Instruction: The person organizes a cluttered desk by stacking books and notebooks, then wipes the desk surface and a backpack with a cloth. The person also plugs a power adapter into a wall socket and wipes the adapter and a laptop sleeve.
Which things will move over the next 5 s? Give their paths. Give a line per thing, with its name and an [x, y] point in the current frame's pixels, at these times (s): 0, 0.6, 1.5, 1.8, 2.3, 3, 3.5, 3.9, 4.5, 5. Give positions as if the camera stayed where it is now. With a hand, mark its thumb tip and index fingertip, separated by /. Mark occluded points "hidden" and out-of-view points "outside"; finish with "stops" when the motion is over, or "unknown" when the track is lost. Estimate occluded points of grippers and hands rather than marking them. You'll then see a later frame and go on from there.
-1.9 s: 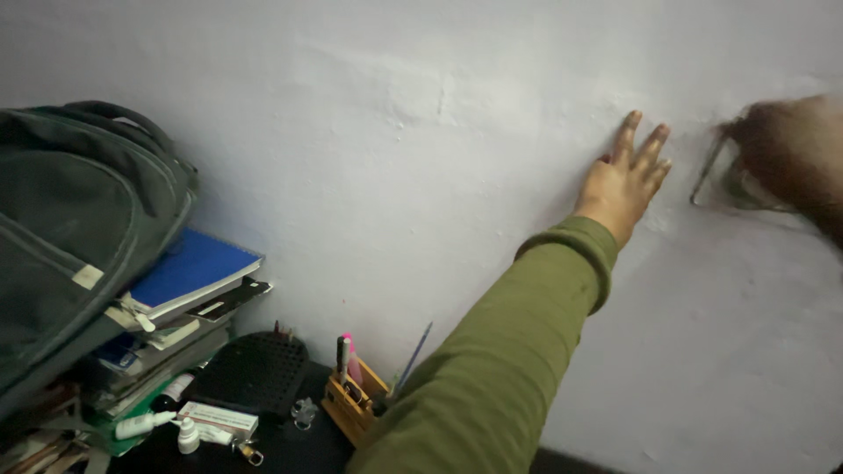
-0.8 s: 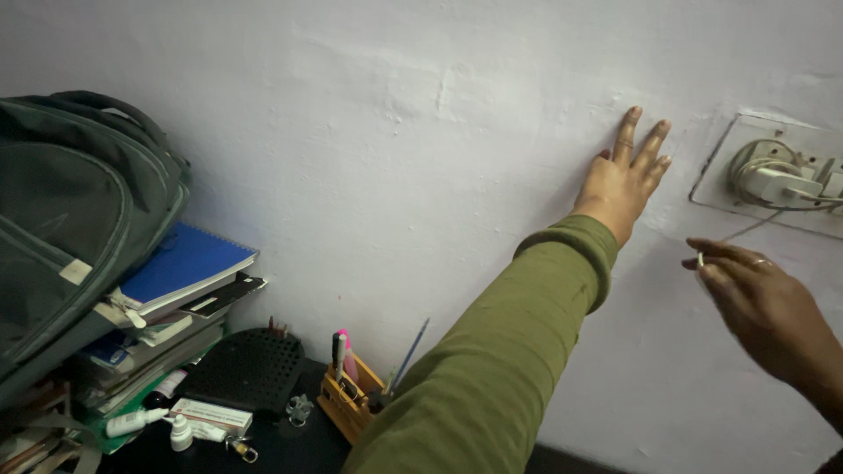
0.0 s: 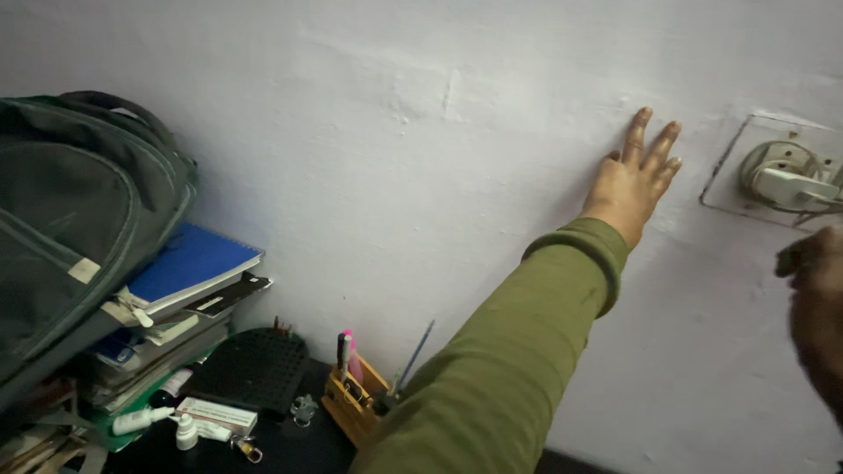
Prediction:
white charging cable: [784, 191] [793, 189] [842, 214] outside [798, 207] [813, 220] [793, 211] outside outside outside
left hand: [609, 191]/[678, 153] [613, 187]/[687, 151] [743, 225]/[742, 215] [758, 214]/[758, 187] [763, 208]/[744, 197] [735, 212]/[740, 195] [717, 236]/[728, 203] [681, 275]/[669, 286] [674, 455]/[704, 397] outside
right hand: [819, 219]/[787, 242] [841, 184]/[835, 203] [837, 183]/[835, 187] [824, 179]/[816, 165] [803, 172]/[775, 156] [765, 222]/[810, 167] [803, 203]/[821, 158] [815, 228]/[835, 186] [734, 452]/[783, 425] outside

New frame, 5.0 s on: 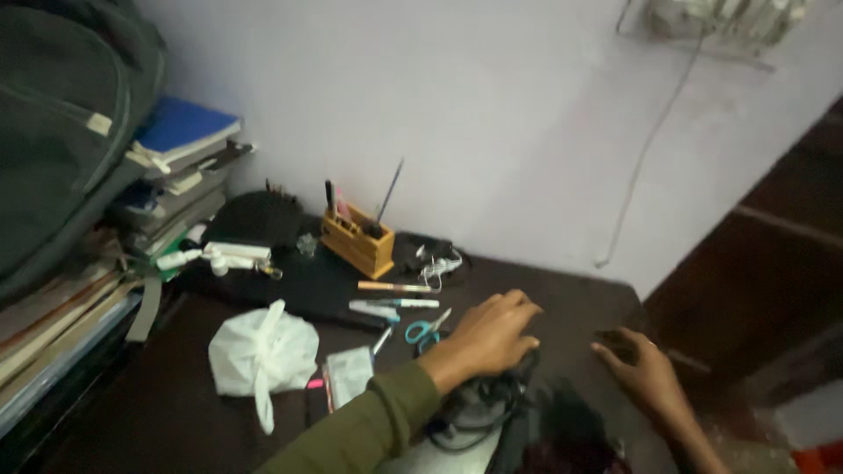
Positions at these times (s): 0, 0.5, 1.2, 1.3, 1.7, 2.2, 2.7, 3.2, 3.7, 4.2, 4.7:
dark maroon cloth: [573, 428] outside outside outside outside outside outside outside [591, 471] [596, 386] [519, 298]
black UBON zip pouch: [553, 454] [553, 454] outside outside outside outside outside outside outside outside outside
black power adapter with cord: [485, 395] [485, 395] [485, 395] [485, 395] [485, 395] [466, 365] [417, 369] [360, 377] [372, 392] stops
knotted white plastic bag: [263, 355] [263, 355] [263, 355] [263, 355] [263, 355] [263, 355] [263, 355] [246, 352] [262, 354] stops
pink and black highlighter: [316, 399] [316, 399] [316, 399] [316, 399] [316, 399] [316, 399] [316, 399] [238, 410] [247, 424] stops
white printed packet: [350, 375] [350, 375] [350, 375] [350, 375] [350, 375] [350, 375] [337, 392] [283, 405] [290, 423] stops
small blue-handled scissors: [427, 330] [427, 330] [427, 330] [427, 330] [427, 330] [427, 330] [401, 321] [394, 325] [433, 327] stops
large black-handled scissors: hidden [464, 342] [464, 342] [464, 342] [464, 342] [464, 342] [455, 346] [438, 346] [449, 344] [461, 348] [461, 363]
left hand: [533, 344]/[537, 312] outside outside outside outside [511, 416]/[512, 389] [449, 411]/[449, 388] [400, 411]/[398, 395] [496, 424]/[493, 383] [516, 369]/[497, 346] [517, 371]/[492, 335]
right hand: [597, 350]/[608, 337] outside/[547, 454] outside outside outside outside/[547, 469] outside outside/[474, 471] [561, 458]/[572, 427] [569, 386]/[579, 362] [494, 299]/[497, 284]

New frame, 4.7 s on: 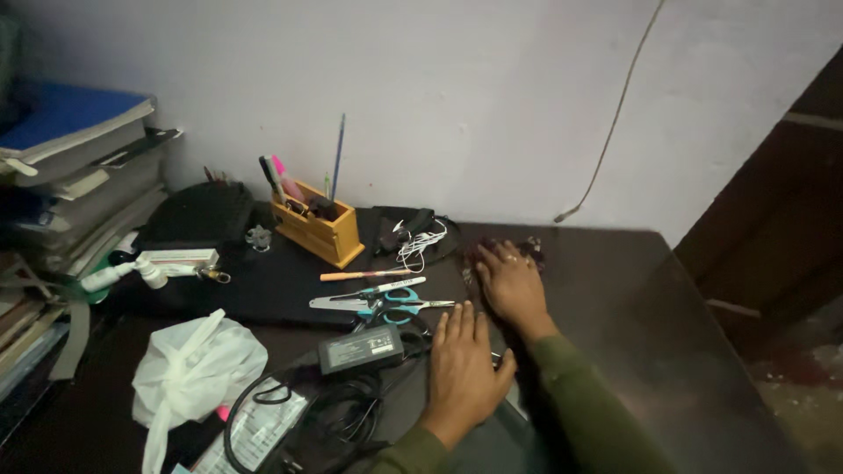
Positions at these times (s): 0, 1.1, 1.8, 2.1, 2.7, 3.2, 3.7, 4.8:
dark maroon cloth: [506, 261] [617, 321] [531, 315] [545, 289] [610, 375] [635, 401] [609, 382] [410, 441]
large black-handled scissors: [441, 349] [442, 355] [440, 341] [439, 336] [442, 352] [456, 410] outside outside
left hand: [510, 351]/[477, 310] [508, 348]/[475, 311] [500, 347]/[480, 316] [497, 347]/[483, 320] [483, 352]/[488, 340] [568, 393]/[612, 369] [96, 461]/[86, 417] [90, 395]/[91, 371]
right hand: [482, 265]/[485, 246] [599, 334]/[606, 309] [519, 337]/[509, 310] [540, 297]/[535, 273] [594, 392]/[602, 361] [595, 407]/[592, 375] [610, 390]/[622, 375] outside/[397, 442]

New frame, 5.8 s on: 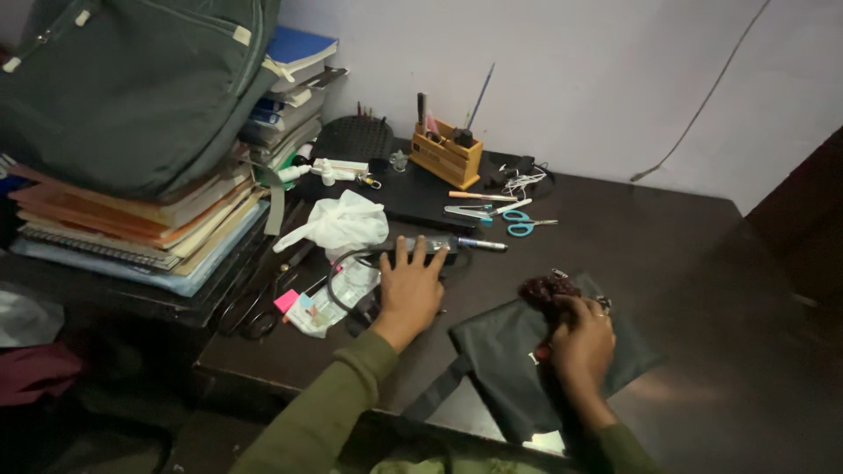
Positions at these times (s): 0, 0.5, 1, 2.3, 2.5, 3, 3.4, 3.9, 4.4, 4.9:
dark maroon cloth: [560, 295] [535, 304] [604, 319] [624, 315] [585, 349] [554, 386] [593, 363] [601, 360] [712, 368] [748, 315]
black UBON zip pouch: [547, 355] [549, 365] [545, 378] [548, 371] [551, 373] [539, 368] [552, 351] [553, 353] [533, 352] [516, 352]
left hand: [437, 286]/[442, 247] [497, 321]/[500, 286] [486, 347]/[500, 300] [499, 349]/[509, 326] [516, 353]/[512, 327] [507, 366]/[516, 356] [550, 366]/[537, 318] [551, 365]/[538, 319] [615, 339]/[600, 310] [673, 328]/[664, 288]
right hand: [565, 317]/[561, 298] [534, 330]/[527, 311] [601, 350]/[597, 320] [598, 335]/[604, 309] [576, 371]/[596, 337] [618, 348]/[627, 339] [557, 372]/[560, 336] [574, 368]/[566, 329] [665, 355]/[671, 324] [702, 295]/[715, 269]

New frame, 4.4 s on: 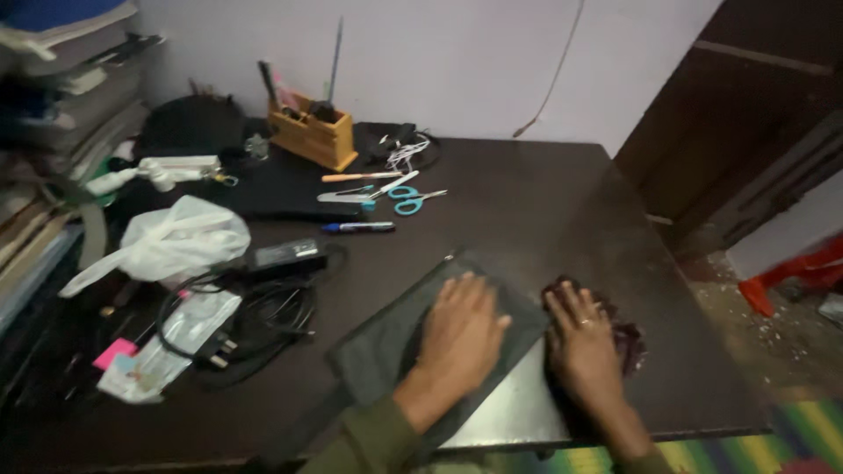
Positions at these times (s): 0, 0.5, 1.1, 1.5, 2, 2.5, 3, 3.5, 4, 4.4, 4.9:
dark maroon cloth: [595, 329] [623, 266] [617, 254] [622, 323] [686, 306] [653, 242] [682, 329] [693, 269] [702, 284] [697, 286] [694, 262]
left hand: [503, 324]/[486, 294] [558, 296]/[547, 255] [554, 282]/[547, 245] [551, 282]/[555, 246] [617, 278]/[577, 241] [621, 280]/[579, 244] [618, 281]/[580, 244] stops
right hand: [554, 325]/[557, 292] [584, 254]/[592, 226] [576, 245]/[585, 218] [586, 338]/[586, 299] [640, 292]/[652, 260] [626, 237]/[643, 214] [646, 341]/[657, 302] [685, 269]/[671, 243] [694, 291]/[676, 260] [688, 301]/[672, 263] [684, 271]/[671, 242]

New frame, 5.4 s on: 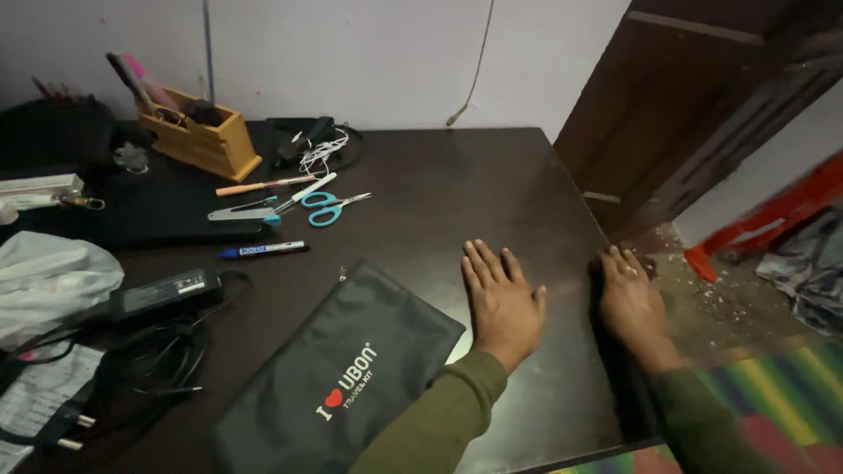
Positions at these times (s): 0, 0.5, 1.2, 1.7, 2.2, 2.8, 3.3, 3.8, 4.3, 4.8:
dark maroon cloth: [623, 274] [616, 290] [596, 270] [606, 306] [564, 222] [515, 149] [463, 196] [509, 200] [444, 160] [551, 264]
left hand: [540, 288]/[503, 247] [540, 288]/[503, 249] [540, 288]/[505, 250] [472, 239]/[450, 203] [460, 226]/[434, 190] [455, 224]/[430, 192] [432, 226]/[419, 186] [434, 219]/[411, 191] [432, 226]/[408, 191] [436, 219]/[422, 193]
right hand: [615, 279]/[607, 247] [605, 311]/[598, 273] [566, 290]/[577, 254] [572, 300]/[600, 269] [534, 213]/[550, 187] [483, 146]/[501, 139] [444, 209]/[450, 188] [502, 202]/[505, 186] [433, 166]/[438, 149] [541, 285]/[547, 259]

